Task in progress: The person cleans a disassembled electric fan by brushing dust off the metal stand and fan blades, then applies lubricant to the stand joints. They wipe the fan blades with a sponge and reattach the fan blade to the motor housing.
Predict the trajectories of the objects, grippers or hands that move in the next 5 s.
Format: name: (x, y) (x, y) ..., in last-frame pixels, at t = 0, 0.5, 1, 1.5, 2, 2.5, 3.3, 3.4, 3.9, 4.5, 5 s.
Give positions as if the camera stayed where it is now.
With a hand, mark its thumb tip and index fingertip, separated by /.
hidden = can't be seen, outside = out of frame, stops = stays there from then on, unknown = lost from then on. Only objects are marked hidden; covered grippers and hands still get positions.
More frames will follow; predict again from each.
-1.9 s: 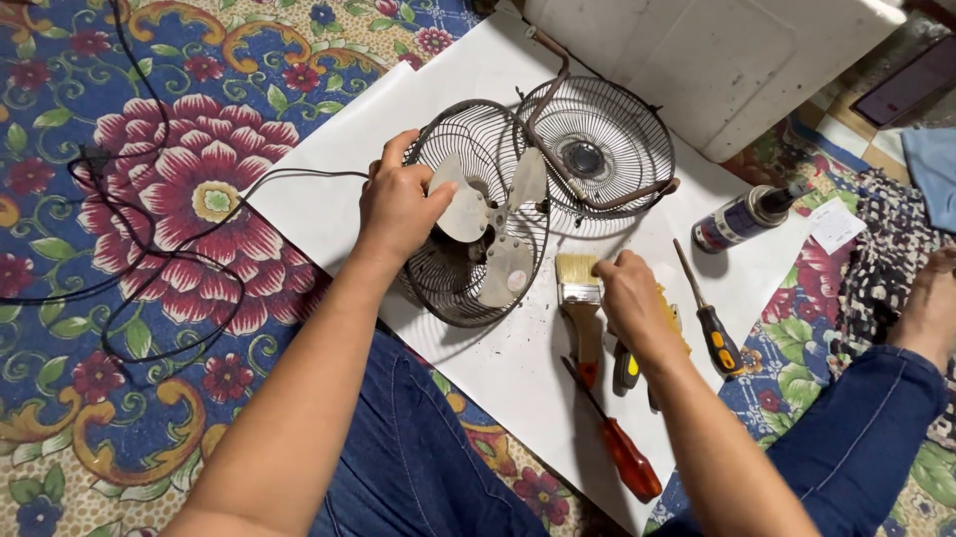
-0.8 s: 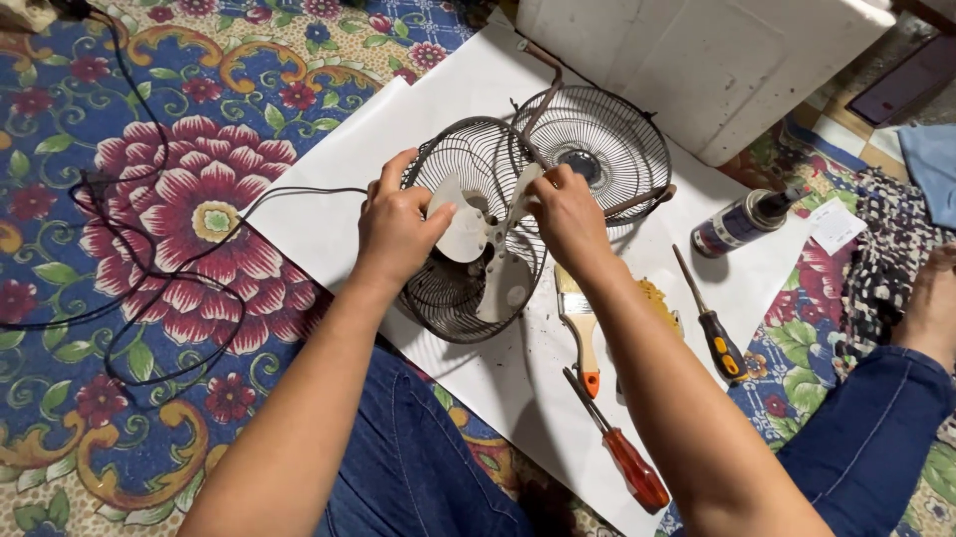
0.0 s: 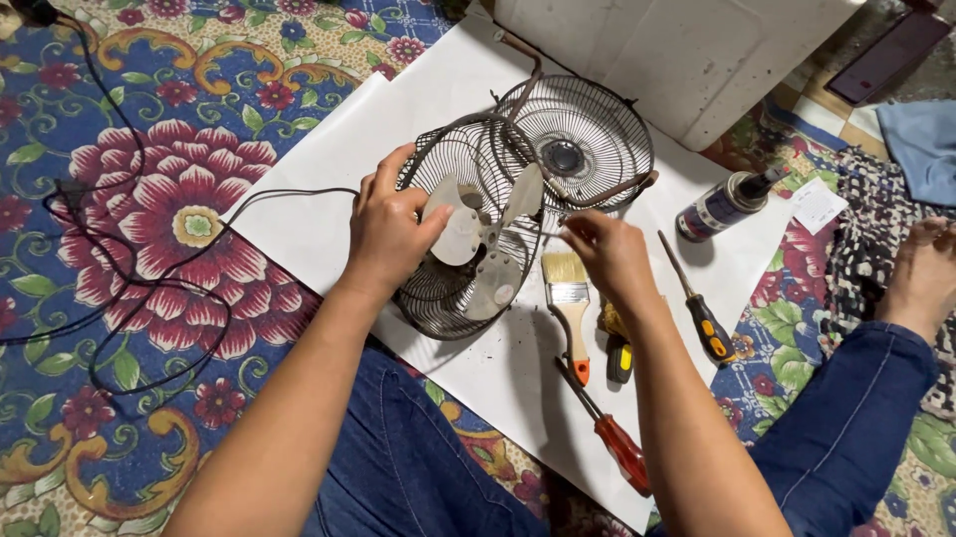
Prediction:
fan head with blades and rear wire cage: (468, 228) (469, 239) (483, 240) (489, 245) (500, 245) (506, 246) (501, 244) (494, 238) (469, 252) stops
left hand: (449, 212)/(426, 215) (464, 239)/(439, 240) (487, 258)/(465, 255) (491, 256)/(464, 258) (492, 255)/(470, 255) (492, 250)/(472, 243) (476, 195)/(464, 199) (465, 190)/(455, 186) (434, 176)/(408, 206) (438, 176)/(425, 192) (438, 199)/(425, 185)
right hand: (563, 234)/(566, 225) (497, 230)/(512, 228) (513, 245)/(520, 239) (522, 239)/(526, 237) (519, 237)/(519, 229) (572, 175)/(575, 187) (551, 283)/(558, 284) (533, 277)/(535, 264) (513, 271)/(500, 264) (525, 279)/(519, 276) (490, 279)/(498, 272)

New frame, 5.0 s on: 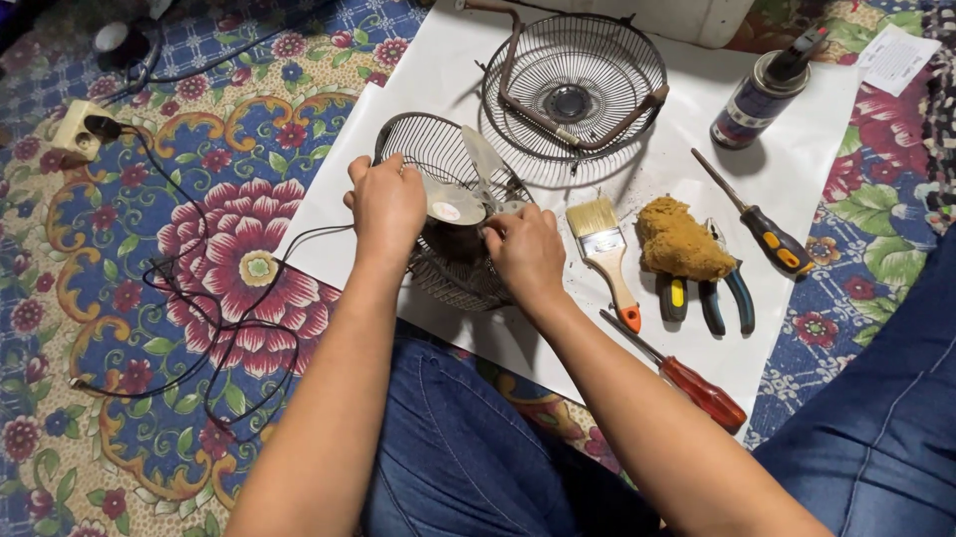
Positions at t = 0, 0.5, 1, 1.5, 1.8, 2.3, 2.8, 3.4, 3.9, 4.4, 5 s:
fan head with blades and rear wire cage: (453, 212) (452, 213) (447, 221) (447, 210) (451, 203) (464, 206) (468, 204) (471, 203) (472, 200) (467, 192) (459, 176)
wooden paintbrush with orange tip: (606, 258) (606, 258) (593, 244) (533, 268) (463, 258) (502, 203) (536, 271) (523, 265) (537, 255) (549, 246) (548, 220)
left hand: (409, 170)/(399, 160) (398, 168)/(399, 167) (357, 187)/(322, 161) (374, 171)/(350, 154) (401, 164)/(371, 152) (423, 167)/(395, 159) (431, 165)/(405, 151) (449, 167)/(384, 152) (448, 166)/(394, 153) (430, 163)/(379, 153) (411, 165)/(365, 156)
right hand: (485, 233)/(492, 224) (520, 246)/(531, 240) (609, 269)/(617, 255) (593, 292)/(578, 267) (514, 299)/(496, 275) (545, 226)/(538, 198) (588, 296)/(568, 265) (543, 289)/(530, 266) (556, 292)/(548, 270) (566, 290)/(546, 262) (531, 274)/(519, 245)

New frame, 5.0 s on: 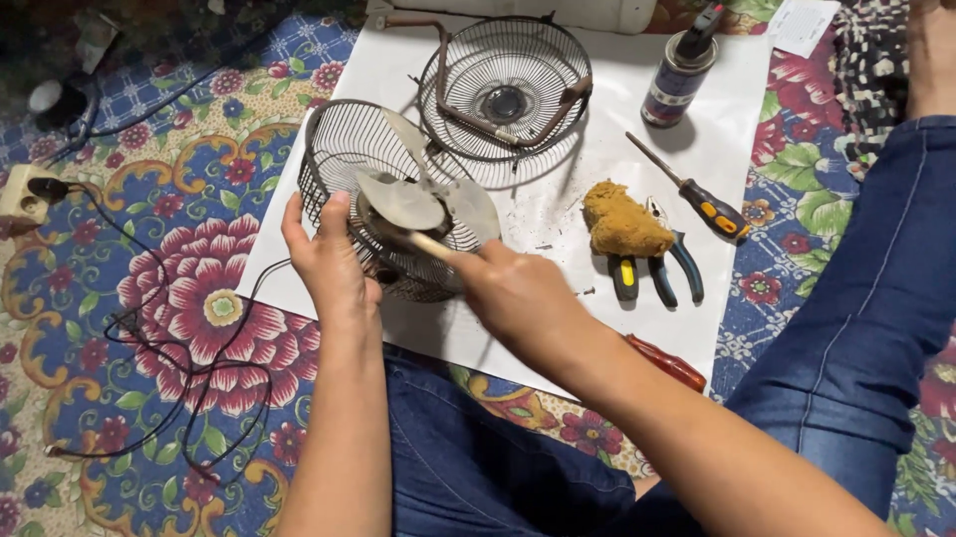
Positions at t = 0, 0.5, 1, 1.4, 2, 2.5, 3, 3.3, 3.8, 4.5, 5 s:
fan head with blades and rear wire cage: (394, 201) (402, 208) (403, 222) (405, 227) (412, 228) (413, 227) (408, 224) (405, 227) (405, 227) (404, 221) (390, 221)
wooden paintbrush with orange tip: (427, 245) (457, 262) (442, 268) (462, 270) (489, 268) (479, 259) (453, 234) (489, 246) (468, 238) (492, 241) (549, 230)
left hand: (340, 199)/(299, 194) (328, 197)/(300, 197) (327, 206)/(310, 214) (327, 204)/(310, 211) (355, 202)/(317, 217) (366, 203)/(324, 217) (377, 204)/(328, 217) (378, 204)/(327, 217) (378, 192)/(326, 213) (381, 180)/(325, 206) (388, 184)/(323, 203)
right hand: (471, 287)/(455, 261) (511, 302)/(488, 266) (498, 305)/(477, 274) (512, 302)/(497, 278) (534, 311)/(516, 280) (522, 300)/(503, 274) (489, 289)/(470, 254) (505, 279)/(502, 265) (499, 280)/(483, 254) (507, 282)/(493, 254) (565, 279)/(551, 252)

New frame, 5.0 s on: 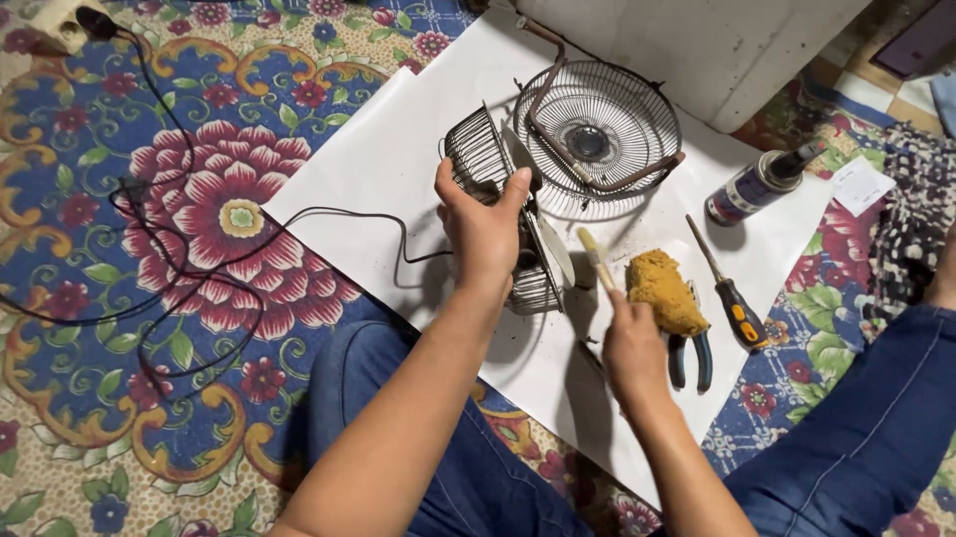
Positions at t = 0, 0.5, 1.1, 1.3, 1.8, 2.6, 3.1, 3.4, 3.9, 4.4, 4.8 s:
fan head with blades and rear wire cage: (505, 209) (489, 194) (485, 190) (484, 191) (484, 189) (489, 186) (503, 182) stops
wooden paintbrush with orange tip: (602, 272) (595, 300) stops
left hand: (525, 175)/(443, 166) (520, 166)/(436, 147) (524, 166)/(439, 145) (525, 166)/(439, 148) (522, 161)/(439, 142) (515, 161)/(440, 143) (498, 165)/(443, 144) (481, 170)/(440, 148) (492, 174)/(451, 146) stops
right hand: (620, 323)/(614, 293) (576, 248)/(574, 234) (535, 212)/(536, 212) (524, 212)/(530, 223) (545, 223)/(549, 227) (559, 171)/(558, 170) (577, 189)/(574, 183) (547, 196)/(535, 197) (555, 184)/(549, 185) (655, 154)/(647, 161) (599, 219)/(598, 207)

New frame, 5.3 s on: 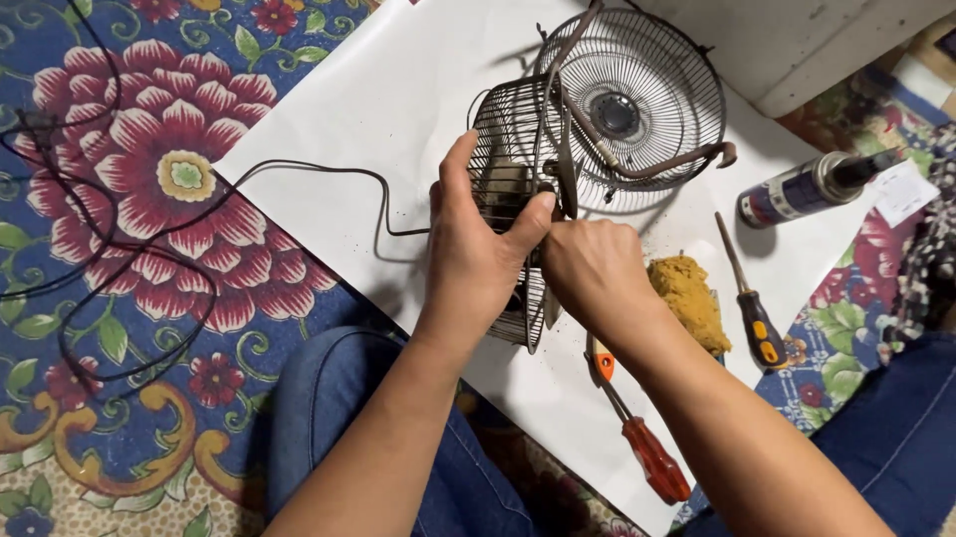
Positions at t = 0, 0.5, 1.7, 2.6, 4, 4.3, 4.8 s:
fan head with blades and rear wire cage: (520, 209) (515, 207) (496, 204) (510, 203) (512, 201) stops
left hand: (554, 200)/(467, 134) (555, 200)/(463, 134) (522, 180)/(436, 133) (551, 185)/(457, 131) stops
right hand: (558, 242)/(564, 258) (559, 233)/(565, 238) (612, 252)/(612, 260) (576, 235)/(566, 220) (558, 247)/(561, 227) (643, 231)/(653, 213) (596, 231)/(605, 222)

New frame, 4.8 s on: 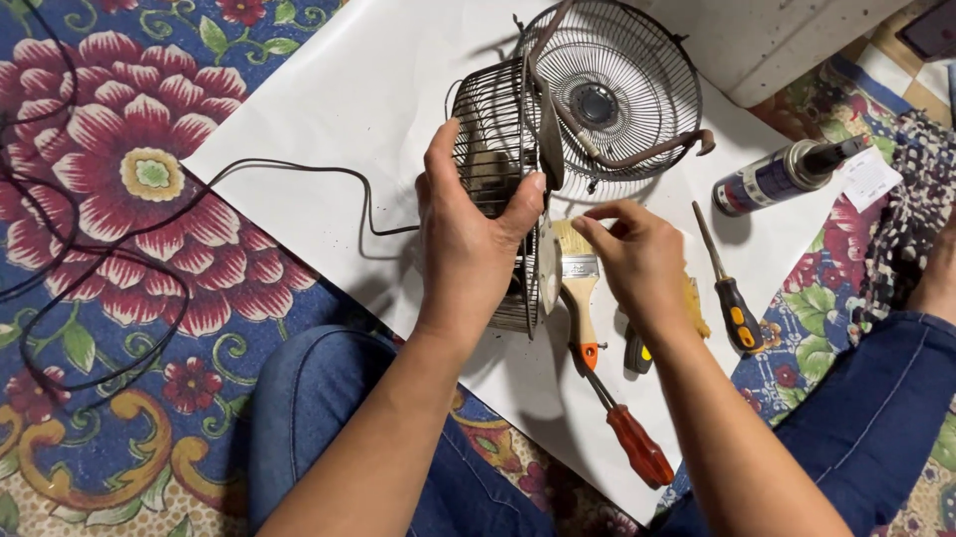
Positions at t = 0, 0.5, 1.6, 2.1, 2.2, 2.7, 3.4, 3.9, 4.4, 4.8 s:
fan head with blades and rear wire cage: (503, 194) (504, 193) (491, 188) (482, 186) (482, 184) (479, 186) (473, 192) stops
left hand: (546, 182)/(449, 124) (543, 180)/(449, 127) (509, 169)/(429, 122) (512, 167)/(420, 118) (511, 166)/(418, 117) (513, 163)/(416, 111) (513, 172)/(415, 121) (513, 170)/(414, 117) (515, 175)/(419, 117) (506, 165)/(411, 116)
right hand: (581, 227)/(589, 218) (574, 226)/(572, 236) (558, 223)/(559, 217) (544, 213)/(542, 184) (541, 203)/(542, 182) (530, 217)/(542, 206) (532, 215)/(540, 226) (532, 219)/(541, 231) (530, 205)/(546, 214) (558, 207)/(554, 207)

